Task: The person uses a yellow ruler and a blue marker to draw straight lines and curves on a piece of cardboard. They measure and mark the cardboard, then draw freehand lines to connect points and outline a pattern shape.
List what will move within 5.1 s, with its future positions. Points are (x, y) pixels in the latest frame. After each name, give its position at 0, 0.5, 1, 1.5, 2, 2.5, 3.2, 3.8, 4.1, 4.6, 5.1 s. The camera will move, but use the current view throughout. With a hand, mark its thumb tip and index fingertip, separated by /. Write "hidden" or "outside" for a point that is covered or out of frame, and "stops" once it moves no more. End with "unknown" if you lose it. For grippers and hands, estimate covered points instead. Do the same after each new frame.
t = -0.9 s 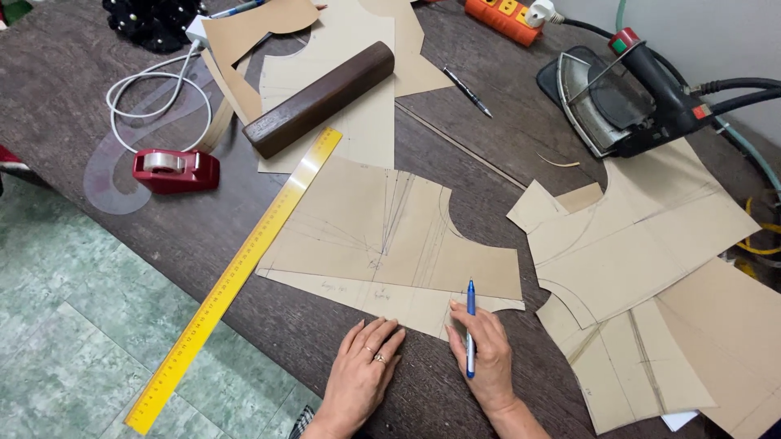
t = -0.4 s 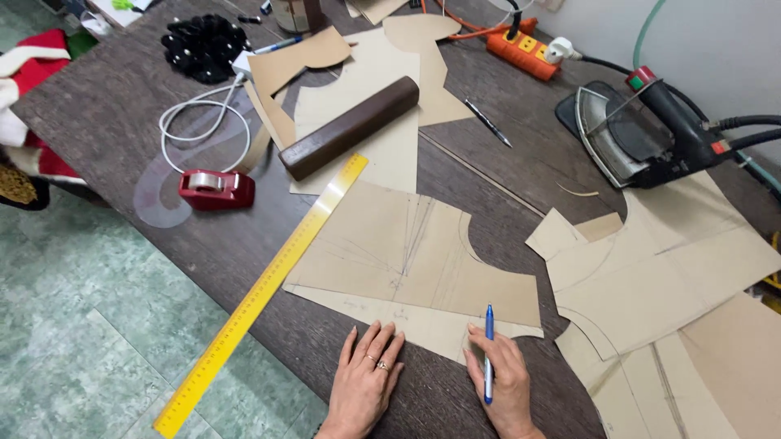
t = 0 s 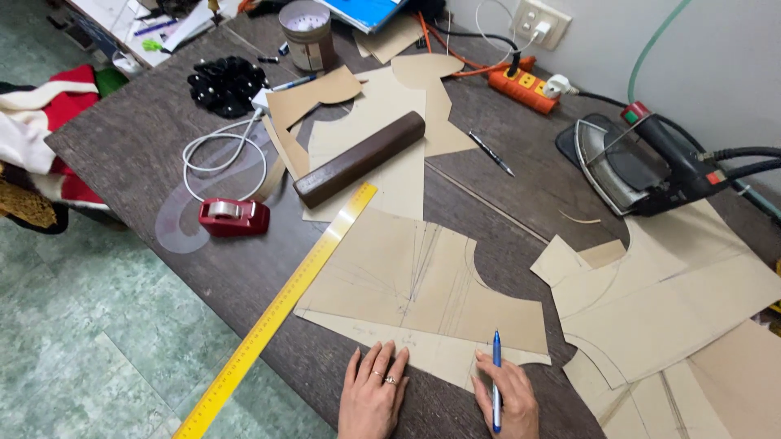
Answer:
blue and white pen: (497, 382) (496, 372) (497, 365) (495, 376) (509, 381) stops
left hand: (408, 378)/(406, 349) (419, 380)/(411, 342) (438, 355)/(391, 331) (433, 401)/(439, 357) (430, 397)/(438, 359) (421, 384)/(438, 358) (426, 393)/(438, 358) stops

